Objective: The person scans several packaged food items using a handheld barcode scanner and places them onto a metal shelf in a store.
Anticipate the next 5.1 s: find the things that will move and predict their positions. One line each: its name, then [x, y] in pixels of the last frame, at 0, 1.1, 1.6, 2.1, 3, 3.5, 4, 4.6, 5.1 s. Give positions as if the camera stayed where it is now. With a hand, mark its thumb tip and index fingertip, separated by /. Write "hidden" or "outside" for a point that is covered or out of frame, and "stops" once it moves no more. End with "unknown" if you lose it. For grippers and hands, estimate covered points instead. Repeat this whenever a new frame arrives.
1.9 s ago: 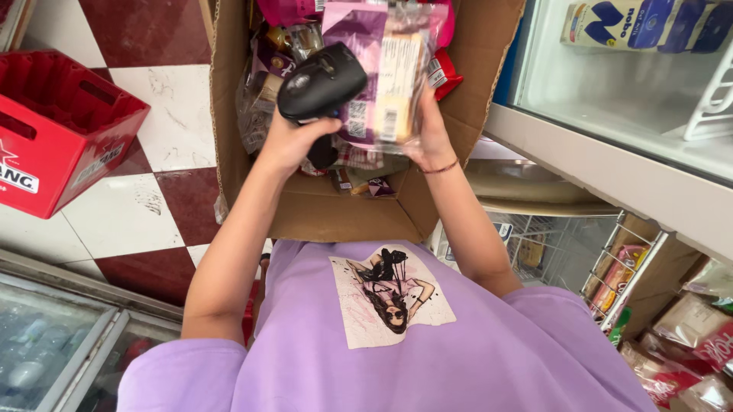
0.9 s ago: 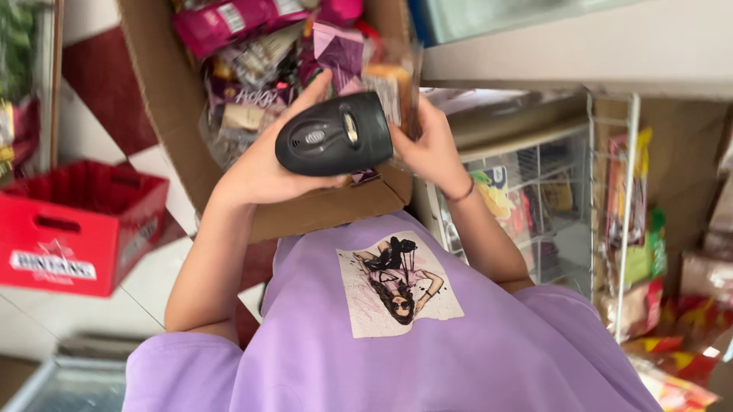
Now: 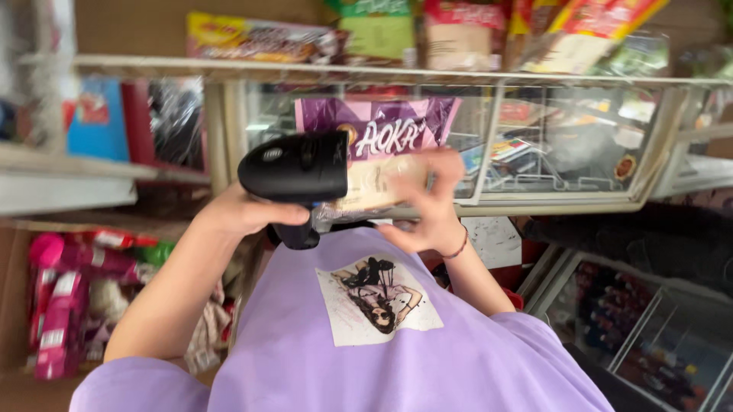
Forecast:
black handheld barcode scanner: [295, 174] [311, 309] hidden hidden hidden hidden [172, 172] [103, 281] [144, 276]
purple Aoka bread packet: [378, 154] [471, 26] outside outside outside outside hidden hidden hidden
purple Aoka bread packet: [123, 247] [123, 247] [123, 247] [123, 247] [123, 247] [123, 247] [123, 247] [123, 247] [148, 227]
left hand: [299, 220]/[315, 167] [328, 230]/[352, 181] [242, 269]/[262, 44] [290, 219]/[289, 65] [349, 184]/[327, 8] [333, 216]/[347, 78] [254, 206]/[232, 160] [169, 270]/[93, 281] [201, 284]/[167, 256]
right hand: [384, 209]/[386, 182] [522, 198]/[588, 65] [542, 67]/[603, 18] [609, 32]/outside [629, 27]/outside [577, 14]/[594, 13] [384, 70]/[389, 22] [158, 238]/[158, 236] [175, 241]/[164, 227]

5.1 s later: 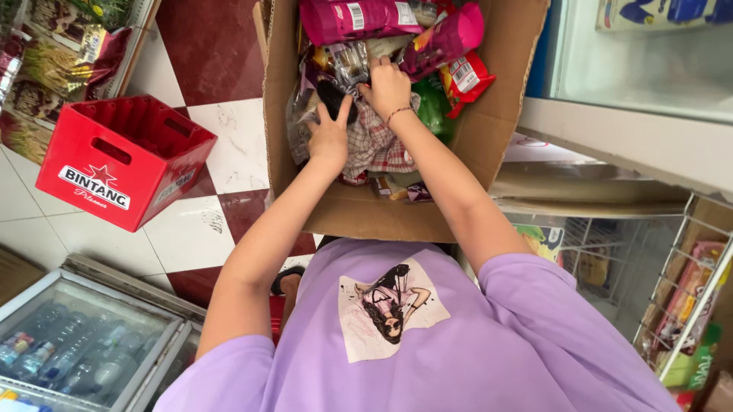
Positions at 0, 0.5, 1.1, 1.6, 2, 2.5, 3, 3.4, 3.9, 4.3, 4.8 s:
black handheld barcode scanner: [333, 98] [320, 118] [341, 139] [368, 166] stops
purple Aoka bread packet: [372, 55] [342, 69] [329, 116] [475, 155] [489, 176] [482, 178] [563, 221] [637, 291] [645, 292] [702, 305] [628, 288]
olive green cloth: [401, 181] [401, 181] [401, 181] [419, 213] [402, 218] [463, 241] outside outside outside [686, 351] [712, 348]
left hand: [331, 141]/[347, 92] [339, 134]/[319, 109] [306, 125]/[300, 94] [400, 220]/[413, 196] [397, 195]/[405, 188] [378, 208]/[365, 163] [544, 254]/[566, 178] [582, 320]/[681, 296] [601, 287]/[672, 269] [506, 249]/[567, 255] [543, 267]/[560, 231]
right hand: [363, 88]/[374, 68] [358, 109]/[361, 102] [360, 150]/[377, 120] [492, 162]/[504, 140] [534, 177]/[513, 155] [511, 185]/[510, 157] [565, 239]/[547, 183] [611, 276]/[598, 225] [651, 293]/[634, 232] [690, 335]/[695, 282] [603, 287]/[611, 262]

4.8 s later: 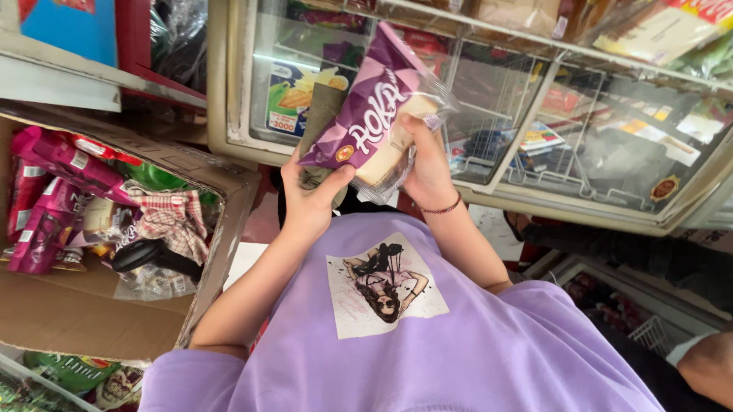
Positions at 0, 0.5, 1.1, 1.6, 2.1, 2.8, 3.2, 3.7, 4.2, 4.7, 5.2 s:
purple Aoka bread packet: [376, 114] [404, 122] [395, 155] [404, 139] [416, 101] [339, 132] [299, 148] [311, 151] [292, 187] [288, 169] [288, 158]
olive green cloth: [323, 126] [368, 147] [392, 99] [355, 112] [276, 125] [274, 151] [272, 167] stops
red and white checked cloth: [172, 223] [172, 223] [172, 223] [172, 223] [172, 223] [172, 223] [220, 208] [73, 213] [66, 199] [175, 196] [208, 224]
left hand: [346, 168]/[326, 136] [373, 201]/[387, 177] [387, 149]/[378, 104] [378, 153]/[384, 115] [328, 146]/[337, 119] [254, 172]/[233, 160] [250, 190]/[240, 175] [191, 191]/[190, 180] [250, 188]/[203, 163] [263, 215]/[241, 190] [246, 224]/[249, 192]
right hand: [407, 119]/[404, 93] [418, 121]/[400, 103] [403, 139]/[387, 115] [430, 111]/[391, 98] [483, 90]/[448, 67] [390, 97]/[356, 87] [338, 109]/[306, 107] [340, 127]/[318, 124] [301, 156]/[280, 150] [307, 133]/[269, 139] [333, 122]/[299, 116]

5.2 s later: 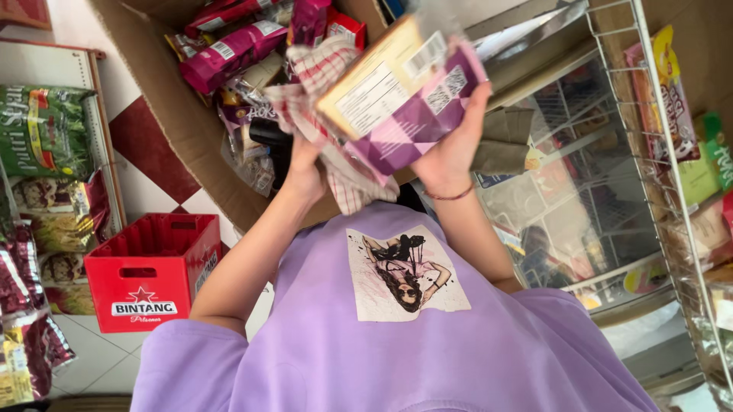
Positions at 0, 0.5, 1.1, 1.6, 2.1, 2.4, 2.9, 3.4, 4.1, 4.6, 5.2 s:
black handheld barcode scanner: [270, 140] [270, 140] [270, 140] [270, 140] [270, 140] [270, 140] [244, 161] [246, 150] [263, 181] [409, 199] [584, 192]
purple Aoka bread packet: [407, 97] [439, 90] [402, 60] [387, 70] [384, 106] [320, 141] [326, 126] [319, 114] [365, 66] [453, 100] [517, 156]
red and white checked cloth: [326, 126] [399, 144] [429, 116] [385, 127] [318, 142] [308, 142] [287, 143] stops
left hand: [324, 137]/[337, 103] [398, 162]/[401, 139] [418, 158]/[428, 117] [379, 147]/[384, 120] [347, 130]/[354, 113] [306, 173]/[325, 131] [277, 165]/[271, 169] [288, 165]/[249, 152] [319, 191]/[314, 171] [375, 186]/[378, 155] [437, 157]/[463, 112]
right hand: [480, 91]/[446, 62] [488, 111]/[453, 76] [462, 111]/[447, 84] [453, 107]/[417, 90] [423, 120]/[408, 80] [347, 184]/[357, 99] [346, 131]/[346, 95] [341, 120]/[341, 84] [385, 93]/[401, 54] [459, 129]/[493, 110] [488, 229]/[518, 211]

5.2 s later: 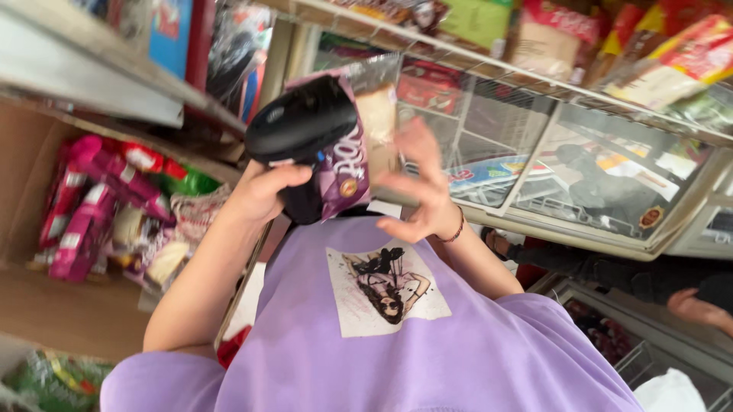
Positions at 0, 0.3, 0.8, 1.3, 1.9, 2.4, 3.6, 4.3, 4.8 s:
black handheld barcode scanner: [300, 128] [341, 136] [423, 192] [368, 91] [432, 26] [465, 70] [279, 158] [167, 225] [180, 212]
purple Aoka bread packet: [355, 137] [414, 170] [573, 55] outside outside outside hidden hidden hidden
purple Aoka bread packet: [160, 254] [160, 254] [160, 254] [160, 254] [160, 254] [160, 254] [160, 254] [160, 254] [176, 210]
left hand: [302, 174]/[305, 130] [333, 188]/[355, 132] [413, 236]/[451, 129] [402, 163]/[426, 61] outside [476, 97]/outside [300, 184]/[278, 146] [193, 225]/[189, 222] [199, 211]/[193, 225]
right hand: [369, 207]/[367, 177] [429, 149]/[455, 84] [595, 131]/[654, 90] [651, 105]/outside outside outside [348, 101]/[351, 74] [201, 204]/[198, 199] [228, 212]/[218, 205]

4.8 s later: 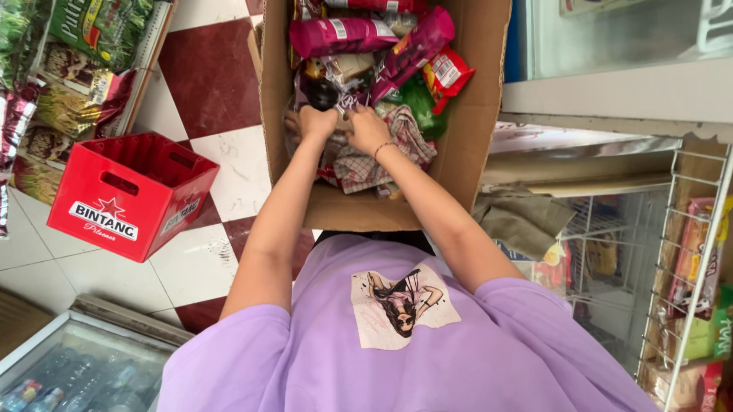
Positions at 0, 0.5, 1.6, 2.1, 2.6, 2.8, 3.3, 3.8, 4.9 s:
black handheld barcode scanner: [320, 92] [326, 102] [386, 144] [450, 182] [498, 251] [531, 267] [574, 302] [590, 324] outside
purple Aoka bread packet: [338, 105] [344, 119] [458, 181] [582, 264] [630, 345] [668, 380] [721, 409] outside hidden
left hand: [333, 108]/[311, 107] [341, 113]/[330, 109] [402, 188]/[401, 150] [443, 219]/[450, 192] [484, 282]/[496, 263] [514, 297]/[539, 276] [568, 306]/[595, 301] [568, 346]/[612, 327] outside
right hand: [349, 134]/[347, 119] [349, 125]/[346, 114] [522, 147]/[464, 127] [554, 240]/[558, 224] [586, 314]/[590, 300] [599, 339]/[604, 319] [620, 365]/[677, 370] [616, 370]/[697, 381] outside

